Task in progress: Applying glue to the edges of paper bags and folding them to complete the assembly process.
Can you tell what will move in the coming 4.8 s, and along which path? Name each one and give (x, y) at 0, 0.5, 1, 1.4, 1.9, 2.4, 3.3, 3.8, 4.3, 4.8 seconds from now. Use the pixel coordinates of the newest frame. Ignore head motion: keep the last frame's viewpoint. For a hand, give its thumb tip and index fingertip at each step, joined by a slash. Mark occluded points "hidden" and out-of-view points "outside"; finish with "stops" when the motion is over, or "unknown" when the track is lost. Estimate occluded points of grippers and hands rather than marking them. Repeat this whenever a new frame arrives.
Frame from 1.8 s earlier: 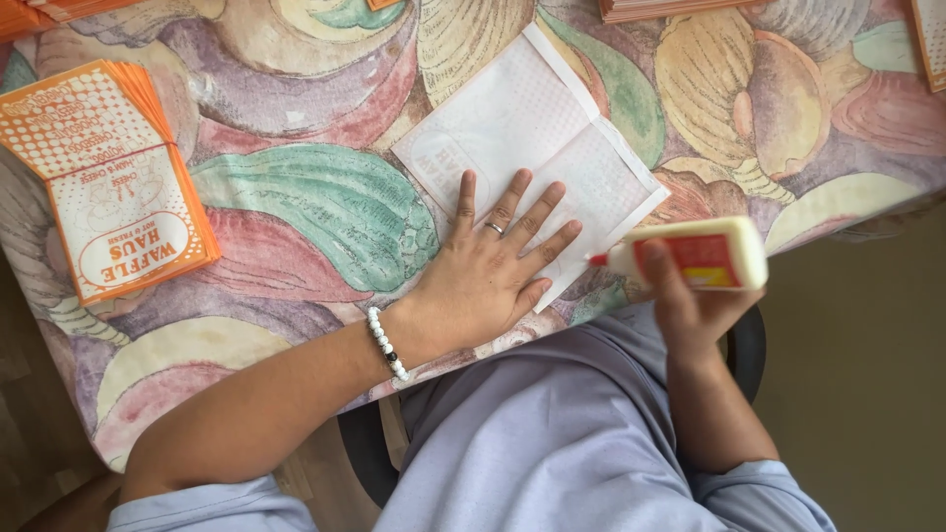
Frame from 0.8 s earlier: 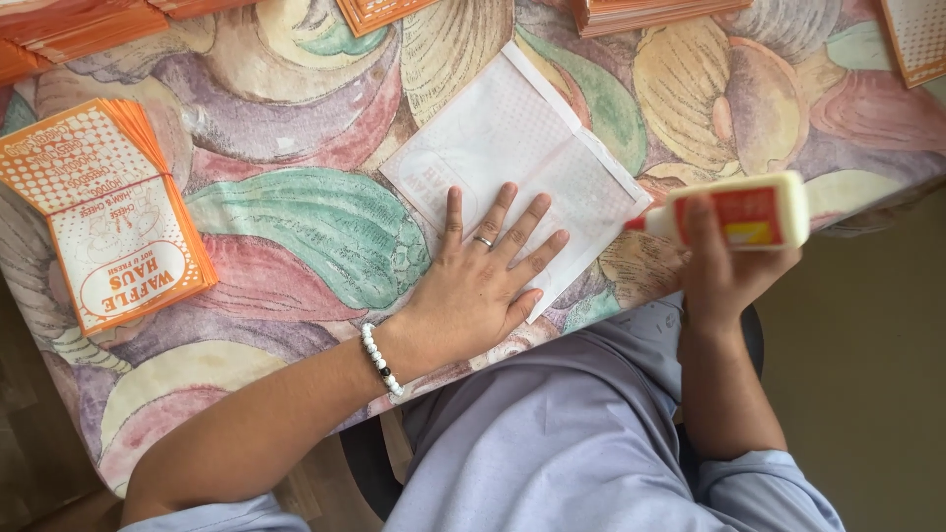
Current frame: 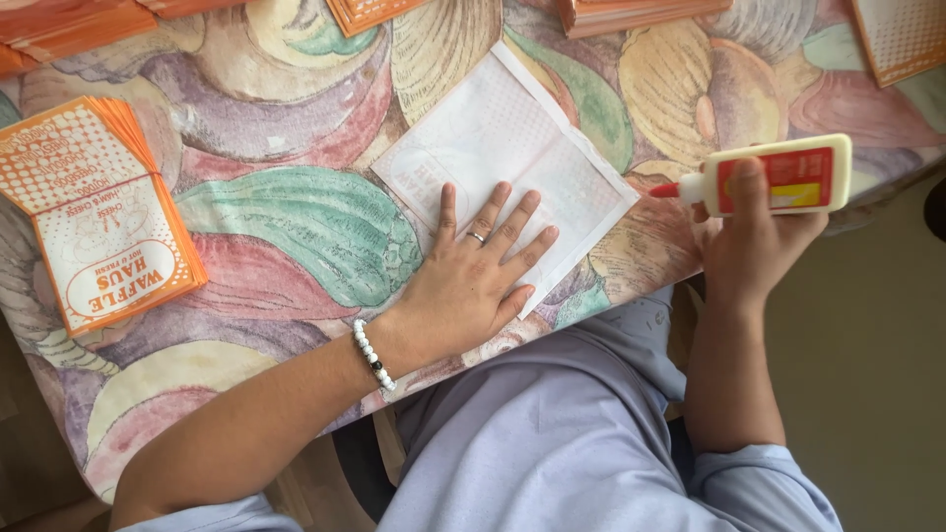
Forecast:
white glue bottle with red nozzle: (766, 177) (760, 140) (729, 223) (742, 178) (797, 172) stops
orange and white Waffle Haus paper bag: (506, 177) (531, 204) (527, 202) (530, 205) (562, 225) (576, 332) (632, 184) (623, 205) (591, 242) (600, 198)
left hand: (533, 292)/(556, 233) (521, 282)/(551, 273) (521, 281)/(551, 272) (521, 284)/(552, 277) (527, 294)/(550, 293) (462, 266)/(488, 222) (555, 187)/(573, 189) (572, 195)/(582, 173) (570, 192)/(577, 180) (526, 147)/(542, 140)
right hand: (745, 154)/(750, 178) (729, 132)/(764, 132) (702, 216)/(764, 193) (735, 167)/(802, 138) (571, 204)/(599, 126) (620, 291)/(633, 289) (714, 204)/(755, 10) (645, 218)/(772, 78) (645, 190)/(671, 167) (597, 221)/(631, 210)

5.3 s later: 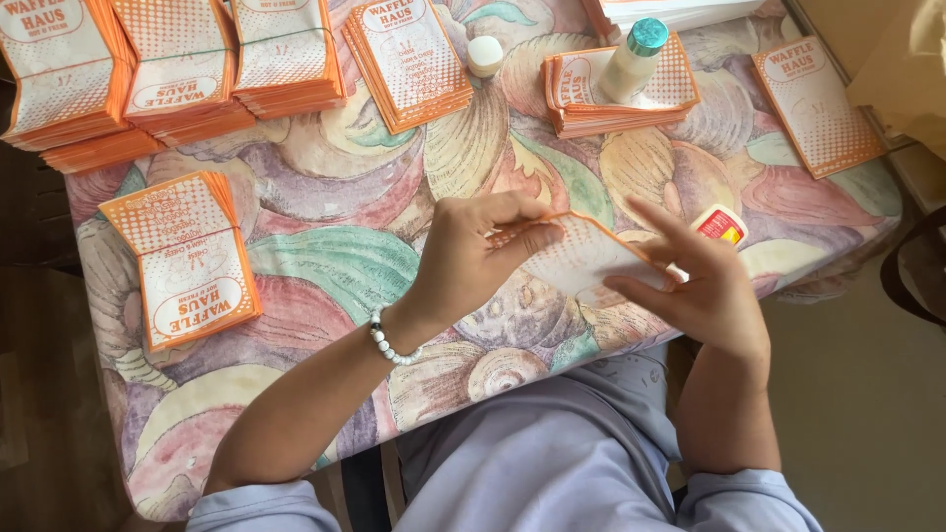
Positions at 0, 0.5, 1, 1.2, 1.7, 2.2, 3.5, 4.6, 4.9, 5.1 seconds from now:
orange and white Waffle Haus paper bag: (587, 254) (603, 244) (595, 248) (589, 252) (591, 248) (592, 242) (676, 180) (752, 114) stops
left hand: (563, 225)/(559, 218) (540, 204)/(542, 194) (529, 200)/(538, 191) (546, 215)/(553, 208) (540, 214)/(543, 206) (532, 205)/(534, 194) (628, 170)/(644, 165) (602, 205)/(605, 196) stops
right hand: (617, 282)/(633, 203) (668, 248)/(725, 189) (682, 241)/(705, 224) (624, 232)/(658, 186) (667, 239)/(675, 240) (693, 229)/(700, 203) (693, 231)/(662, 191) (794, 100)/(810, 112) (824, 89)/(833, 77) (836, 80)/(821, 100)

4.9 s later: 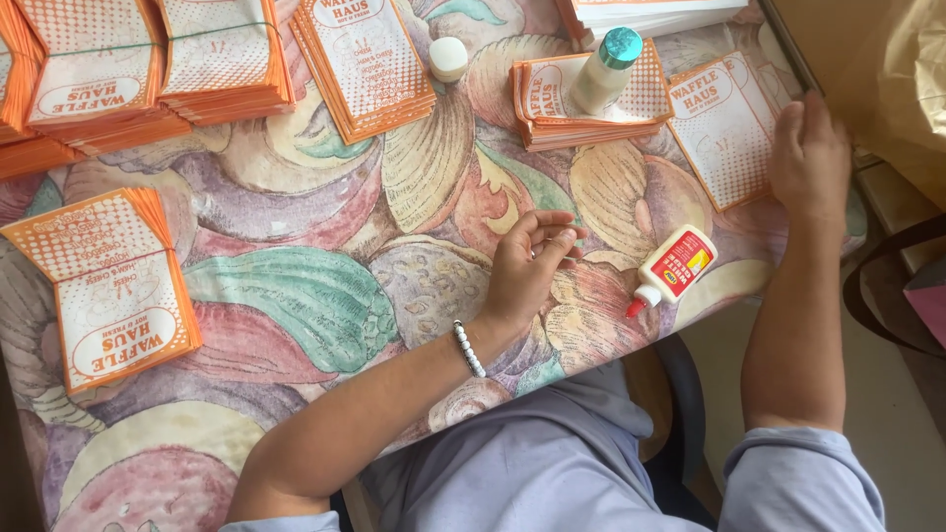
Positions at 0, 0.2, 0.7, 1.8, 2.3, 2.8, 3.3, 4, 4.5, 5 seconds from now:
thin pile of Waffle Haus bags: (766, 92) (766, 92) (740, 131) (615, 210) (566, 170) (585, 151) (806, 83) (638, 88) (586, 87) (586, 87)
small bottle with teal cap: (606, 69) (606, 69) (606, 69) (606, 69) (606, 69) (606, 69) (616, 66) (611, 49) (598, 70) (598, 70)
stack of Waffle Haus bags: (362, 64) (362, 64) (362, 64) (362, 64) (362, 64) (362, 64) (362, 64) (362, 64) (362, 64) (356, 41)
left hand: (571, 233)/(572, 222) (570, 234)/(571, 221) (578, 239)/(572, 214) (577, 230)/(573, 191) (561, 192)/(547, 189) (575, 174)/(557, 160) (625, 100)/(611, 56) (636, 77)/(607, 32) (526, 66)/(520, 38) (371, 95)/(309, 59)
right hand: (799, 108)/(808, 93) (811, 99)/(796, 117) (715, 126)/(787, 141) (598, 229)/(630, 179) (582, 253)/(613, 189) (655, 214)/(656, 210) (877, 126)/(870, 130) (662, 74)/(665, 80) outside (385, 99)/(395, 97)

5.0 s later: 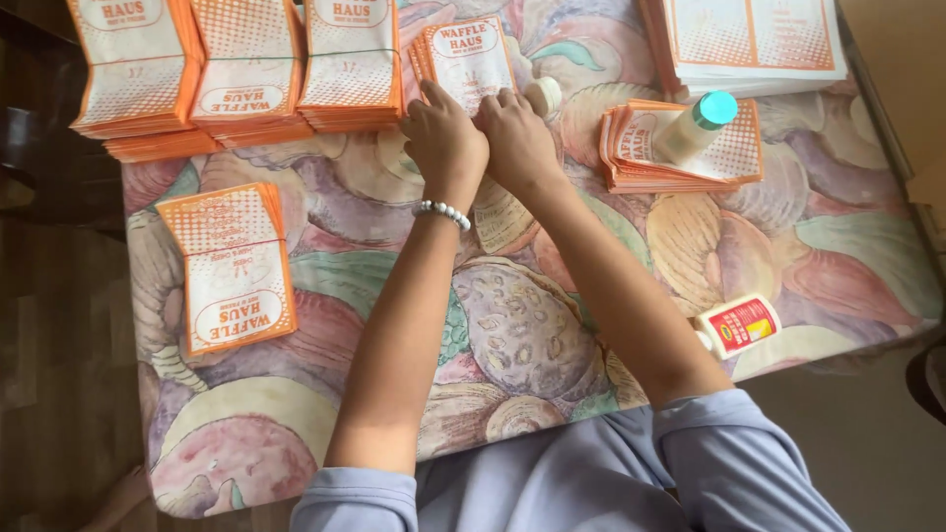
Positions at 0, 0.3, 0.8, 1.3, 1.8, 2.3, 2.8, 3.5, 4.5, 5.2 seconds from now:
stack of Waffle Haus bags: (464, 71) (464, 73) (507, 89) (512, 101) (536, 199) (552, 217) (549, 220) (537, 205) stops
orange and white Waffle Haus paper bag: hidden hidden hidden hidden hidden (554, 216) (556, 244) (545, 274) (568, 264) (590, 258)
left hand: (468, 120)/(419, 82) (465, 117)/(426, 92) (506, 111)/(493, 70) (513, 134)/(512, 118) (495, 217)/(477, 162) (546, 286)/(531, 236) (543, 294)/(512, 248) (536, 267)/(515, 223) (523, 296)/(580, 292) (570, 324)/(608, 296)
right hand: (481, 126)/(490, 124) (480, 140)/(484, 129) (503, 115)/(529, 78) (530, 136)/(545, 128) (564, 220)/(577, 213) (562, 273)/(608, 252) (632, 287)/(658, 255) (617, 324)/(622, 308) (665, 275)/(671, 273) (756, 360)/(739, 317)

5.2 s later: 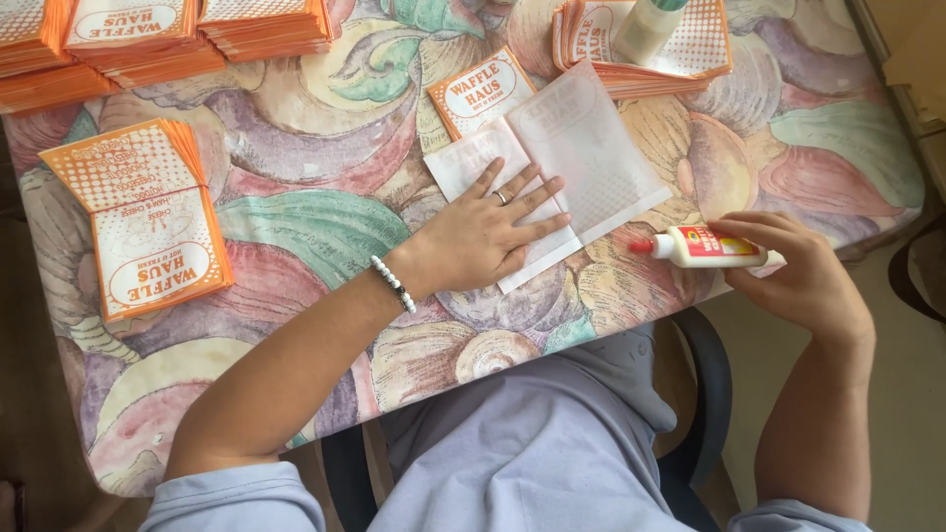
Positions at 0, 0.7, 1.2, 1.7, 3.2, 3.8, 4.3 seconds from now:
white glue bottle with red nozzle: (709, 247) (661, 258) (577, 252) (575, 265) (562, 274) (613, 242) (634, 225)
left hand: (533, 251)/(570, 216) (505, 278)/(562, 231) (513, 279)/(564, 231) (512, 279)/(562, 231) (529, 289)/(562, 228) (513, 281)/(564, 229) (510, 279)/(564, 228)
right hand: (732, 269)/(711, 225) (642, 263)/(725, 251) (553, 263)/(602, 246) (556, 270)/(593, 251) (542, 276)/(574, 295) (603, 234)/(638, 251) (627, 214)/(646, 220)

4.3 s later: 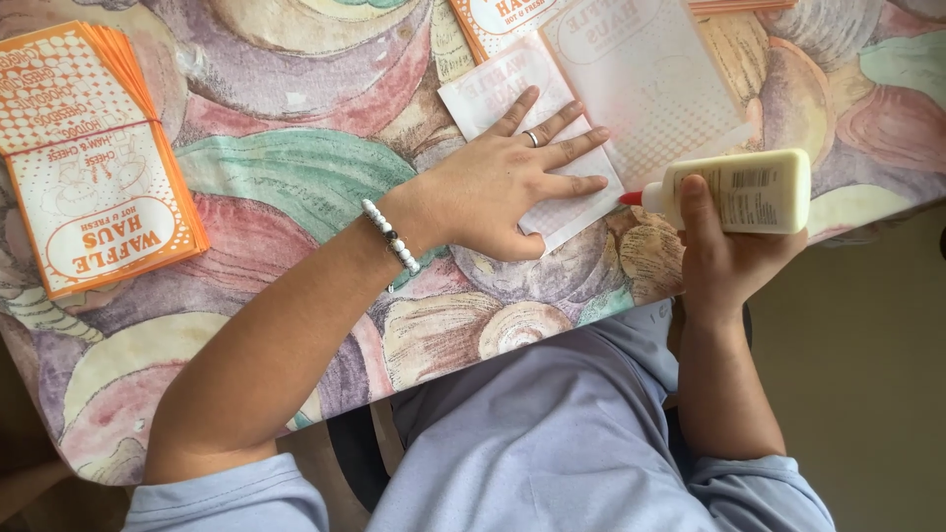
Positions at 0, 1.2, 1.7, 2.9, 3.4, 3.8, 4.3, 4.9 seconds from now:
white glue bottle with red nozzle: (730, 194) (692, 281) (692, 274) (726, 265) (825, 223) (863, 200) (869, 156) (899, 158)
orange and white Waffle Haus paper bag: (591, 106) (607, 139) (604, 133) (603, 132) (602, 136) (606, 132) (608, 134) (642, 190)
left hand: (541, 244)/(608, 184) (601, 254)/(637, 209) (599, 254)/(639, 208) (596, 254)/(637, 208) (591, 257)/(638, 210) (595, 252)/(635, 208) (575, 248)/(622, 241) (617, 443)/(618, 306)
right hand: (694, 171)/(715, 179) (642, 270)/(667, 285) (650, 260)/(676, 268) (692, 243)/(731, 255) (807, 196)/(843, 204) (856, 178)/(830, 194) (838, 116)/(941, 88) (702, 177)/(729, 164)

